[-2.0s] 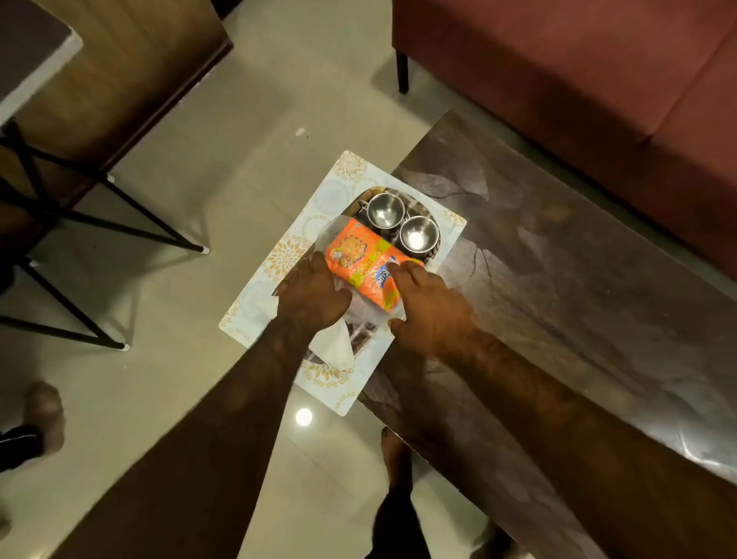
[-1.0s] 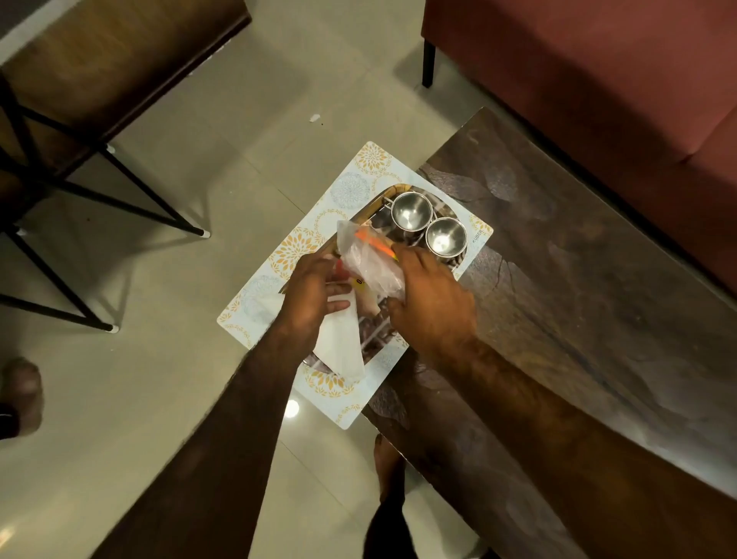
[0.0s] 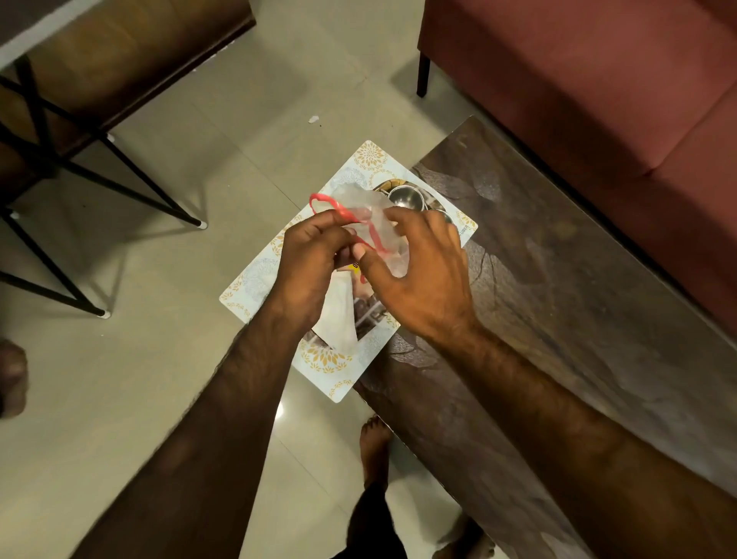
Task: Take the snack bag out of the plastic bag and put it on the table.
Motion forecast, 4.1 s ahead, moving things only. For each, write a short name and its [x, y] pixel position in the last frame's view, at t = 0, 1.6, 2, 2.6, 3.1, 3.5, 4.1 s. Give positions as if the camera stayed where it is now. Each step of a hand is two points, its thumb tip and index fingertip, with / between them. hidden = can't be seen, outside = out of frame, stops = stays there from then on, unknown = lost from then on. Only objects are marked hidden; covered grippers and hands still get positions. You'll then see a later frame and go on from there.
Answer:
clear plastic bag with red zip: [371, 226] [395, 233] [398, 222] [389, 245] [384, 240] [362, 234] [380, 236]
orange Kurkure snack bag: hidden hidden [374, 228] [375, 237] [366, 231] [370, 239] [376, 250]
pink and green snack bag: hidden [391, 262] [369, 263] [352, 262] [348, 257] [369, 232] [564, 214]
left hand: [349, 237]/[368, 223] [359, 289]/[374, 178] [359, 295]/[359, 171] [351, 297]/[348, 179] [342, 292]/[338, 176] [354, 265]/[344, 165] [342, 252]/[323, 158]
right hand: [363, 247]/[388, 213] [406, 291]/[405, 211] [388, 274]/[394, 250] [355, 302]/[366, 256] [350, 280]/[359, 257] [369, 263]/[376, 244] [543, 237]/[541, 208]

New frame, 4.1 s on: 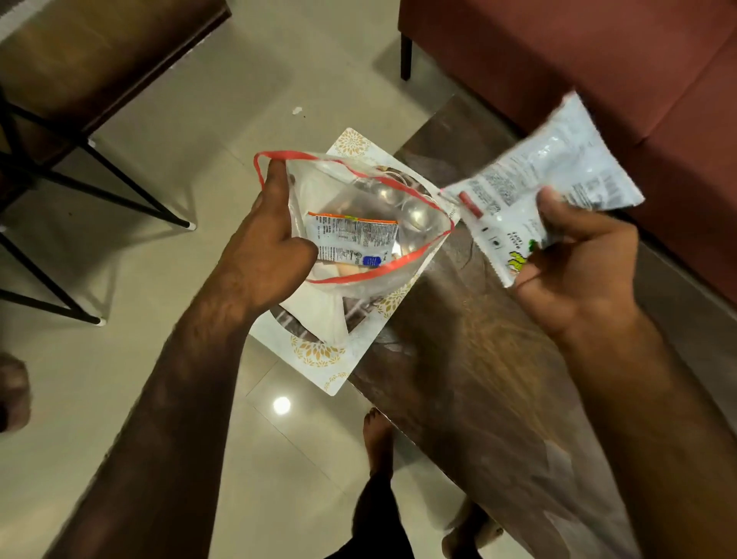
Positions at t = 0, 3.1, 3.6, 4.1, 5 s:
clear plastic bag with red zip: [357, 225] [342, 230] [376, 260] [372, 275] [292, 263]
orange Kurkure snack bag: [354, 240] hidden hidden [365, 252] [437, 286]
pink and green snack bag: [544, 190] hidden hidden hidden [432, 291]
left hand: [318, 244]/[291, 147] [333, 250]/[312, 155] [318, 240]/[306, 225] [306, 242]/[324, 241] [235, 321]/[227, 320]
right hand: [524, 215]/[520, 185] [351, 229]/[351, 215] unknown

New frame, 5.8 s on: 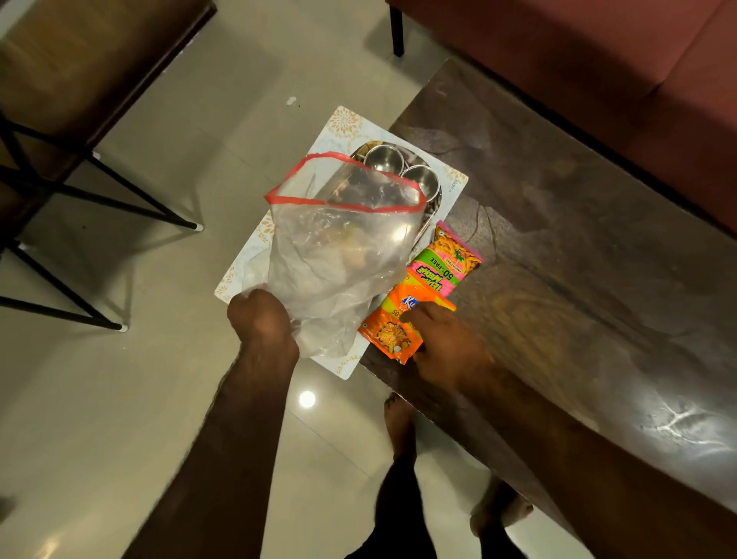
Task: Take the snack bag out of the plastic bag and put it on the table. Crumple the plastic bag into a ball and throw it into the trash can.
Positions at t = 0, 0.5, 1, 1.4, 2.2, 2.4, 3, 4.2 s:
clear plastic bag with red zip: [340, 248] [407, 256] [467, 282] [523, 292] [700, 353] outside outside outside
left hand: [266, 303]/[274, 286] [366, 270]/[387, 257] [533, 204]/[506, 163] [625, 274]/[629, 202] outside outside outside outside
right hand: [410, 352]/[405, 306] [398, 272]/[425, 204] [519, 299]/[514, 265] [699, 307]/outside outside outside outside outside

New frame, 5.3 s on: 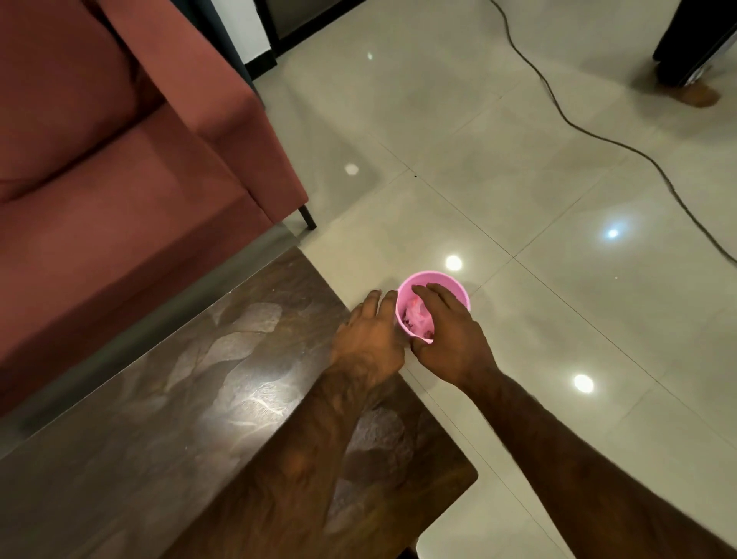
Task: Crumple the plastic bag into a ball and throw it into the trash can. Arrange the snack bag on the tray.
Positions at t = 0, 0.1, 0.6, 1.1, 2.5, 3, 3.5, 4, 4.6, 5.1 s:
left hand: [402, 341]/[392, 288] [386, 350]/[374, 293] [219, 456]/[183, 389] outside outside outside outside outside outside outside
right hand: [411, 344]/[419, 290] [394, 350]/[402, 297] [228, 454]/[219, 376] outside outside outside outside outside outside outside

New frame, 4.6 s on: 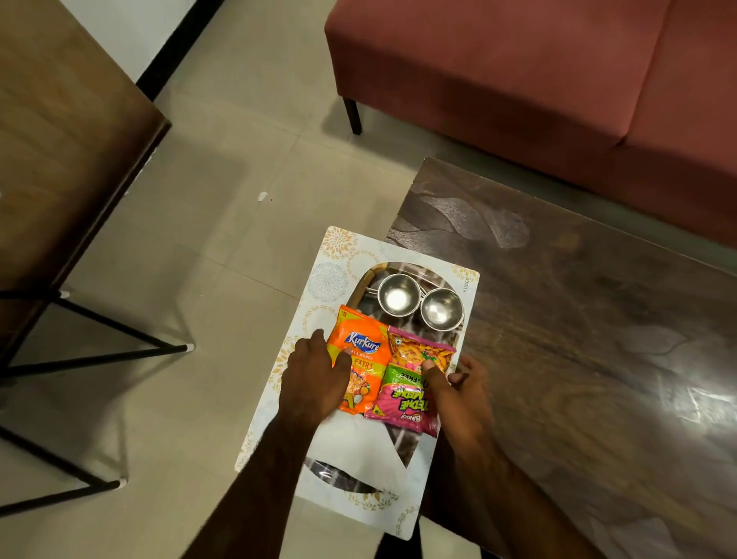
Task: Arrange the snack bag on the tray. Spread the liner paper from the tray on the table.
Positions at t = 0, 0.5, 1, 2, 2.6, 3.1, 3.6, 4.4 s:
orange Kurkure snack bag: [359, 361] [370, 344] stops
white floral liner paper: [363, 378] [363, 378] [363, 378] [324, 350] [273, 341] [220, 330] [261, 386] [409, 374]
oval steel tray: [380, 376] [381, 375] [383, 375] [390, 377] [389, 372] [414, 429] stops
left hand: [344, 351]/[325, 336] [327, 340]/[341, 352] [331, 339]/[348, 342] [282, 348]/[279, 327] unknown
right hand: [426, 362]/[454, 360] [448, 380]/[428, 381] [431, 403]/[421, 386] [435, 395]/[422, 380] [435, 389]/[428, 378] [474, 393]/[468, 374] [443, 261]/[483, 193] [726, 233]/[701, 225]

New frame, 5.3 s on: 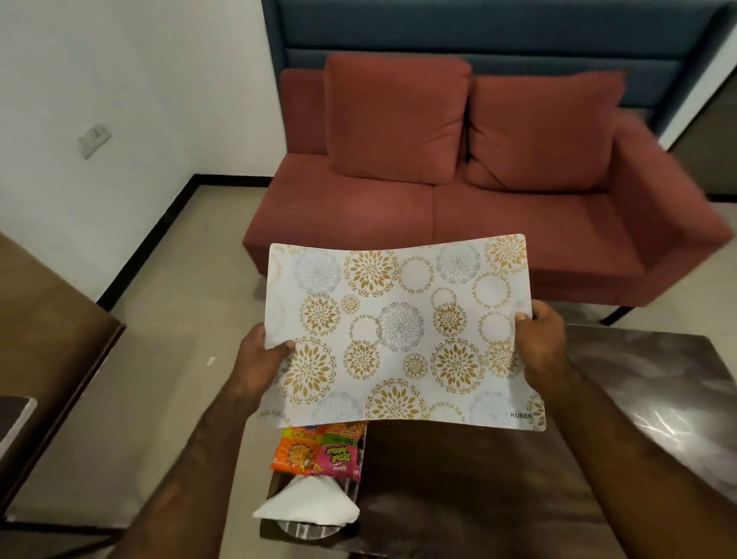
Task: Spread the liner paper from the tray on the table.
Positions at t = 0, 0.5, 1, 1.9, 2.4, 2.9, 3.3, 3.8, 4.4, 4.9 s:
white floral liner paper: [400, 332] [532, 350] [607, 373] [580, 393] [580, 391] [576, 391] stops
left hand: [292, 342]/[289, 330] [419, 344]/[412, 333] [506, 373]/[500, 367] [501, 387]/[491, 381] [513, 400]/[501, 370] [540, 423]/[523, 382] [541, 422]/[523, 381] [539, 398]/[528, 364] [565, 353]/[567, 313] [531, 357]/[527, 310]
right hand: [528, 316]/[521, 307] [672, 346]/[655, 339] [732, 360]/[715, 356] [669, 392]/[657, 386] [640, 398]/[656, 383] [610, 411]/[623, 386] [607, 406]/[619, 379] [615, 398]/[626, 371] [649, 355]/[658, 319] [637, 337]/[642, 291]

